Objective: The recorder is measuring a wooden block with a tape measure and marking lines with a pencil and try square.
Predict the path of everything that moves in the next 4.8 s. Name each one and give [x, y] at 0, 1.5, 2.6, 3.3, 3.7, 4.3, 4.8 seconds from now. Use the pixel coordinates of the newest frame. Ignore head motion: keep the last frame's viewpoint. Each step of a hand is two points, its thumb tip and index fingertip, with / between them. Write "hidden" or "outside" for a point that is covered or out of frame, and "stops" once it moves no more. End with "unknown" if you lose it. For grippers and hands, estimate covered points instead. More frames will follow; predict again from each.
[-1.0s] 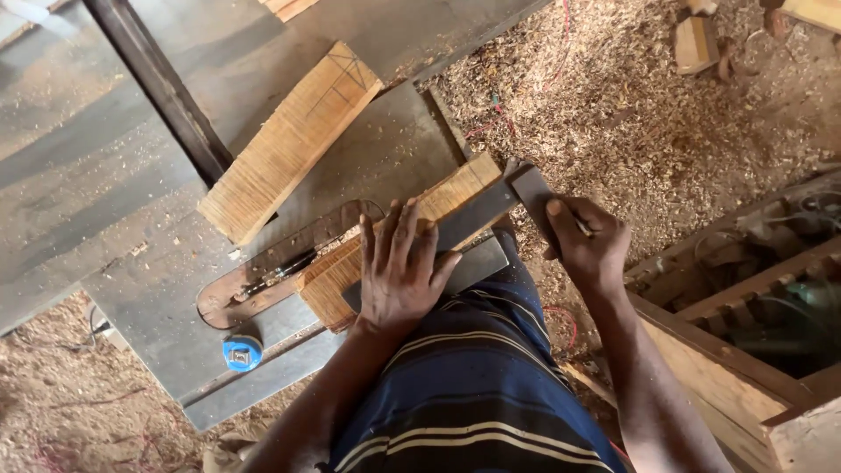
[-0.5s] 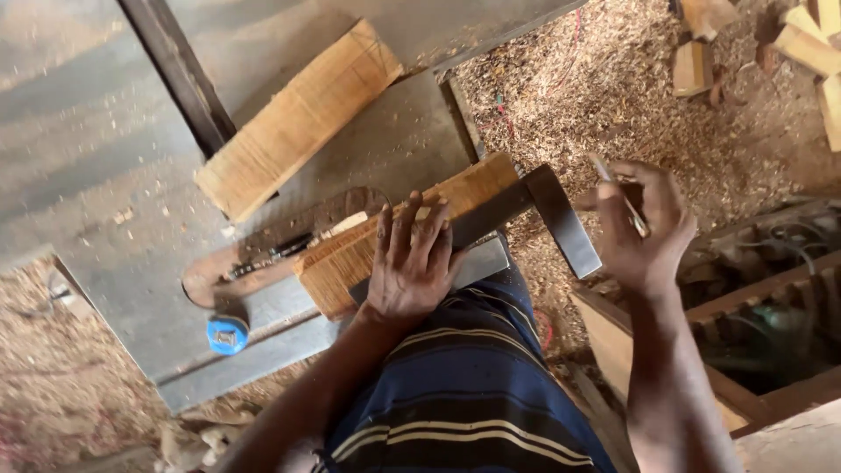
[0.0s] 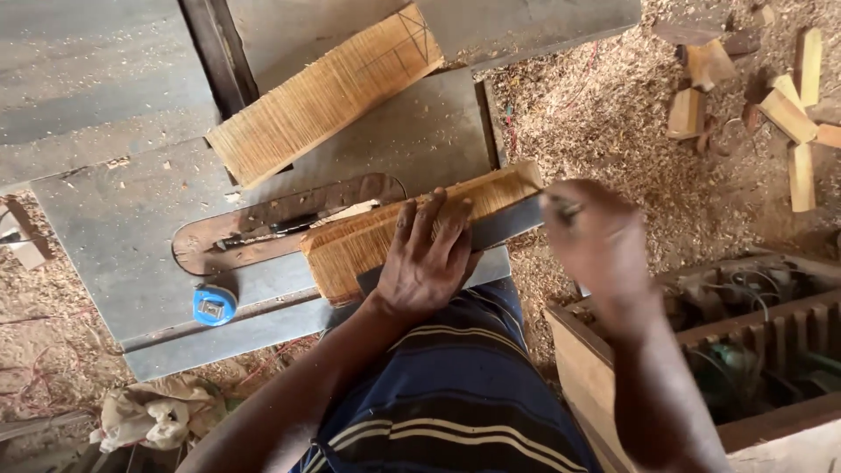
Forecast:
dark metal try square: [499, 226] [492, 196] [483, 196] [493, 211] [513, 205] [516, 199] [498, 184]
pencil: [555, 201] [605, 231] [472, 250] hidden hidden [607, 238] [570, 208]
left hand: [479, 251]/[464, 219] [463, 203]/[460, 191] [454, 208]/[454, 192] [463, 198]/[453, 189] [527, 213]/[478, 124] stops
right hand: [542, 201]/[542, 207] [582, 207]/[574, 206] [472, 243]/[478, 244] [558, 229]/[552, 227] [549, 259]/[527, 267] [600, 241]/[587, 235] [551, 196]/[551, 200]

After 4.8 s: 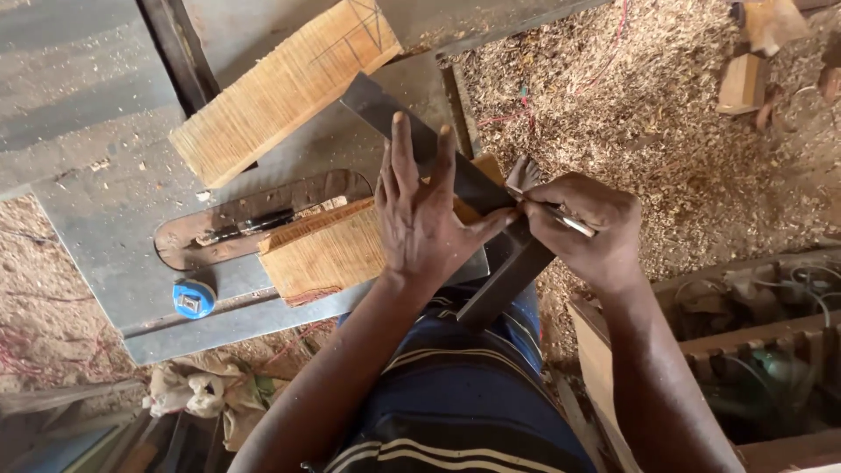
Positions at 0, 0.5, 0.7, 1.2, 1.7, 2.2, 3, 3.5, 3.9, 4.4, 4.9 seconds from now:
dark metal try square: [473, 187] [475, 193] [472, 187] [480, 197] [565, 208] [477, 216] [516, 213] [520, 213] [517, 213] [518, 212] [562, 212]
pencil: [555, 213] [547, 217] [533, 193] [569, 215] [633, 330] [621, 305] [589, 239] [582, 251] [575, 270] [584, 239] [604, 309]
left hand: [514, 216]/[445, 128] [510, 218]/[447, 130] [513, 220]/[447, 131] [515, 227]/[447, 134] [578, 305]/[546, 215] [496, 161]/[461, 125] [525, 187]/[503, 118] [533, 189]/[504, 110] [521, 176]/[502, 103] [528, 186]/[498, 106] [549, 164]/[512, 126]
right hand: [533, 200]/[534, 204] [522, 198]/[525, 202] [513, 186]/[517, 192] [551, 212]/[566, 222] [599, 291]/[592, 283] [621, 277]/[610, 261] [565, 216]/[568, 206] [557, 229]/[564, 228] [557, 237]/[554, 239] [560, 222]/[560, 226] [573, 296]/[601, 270]

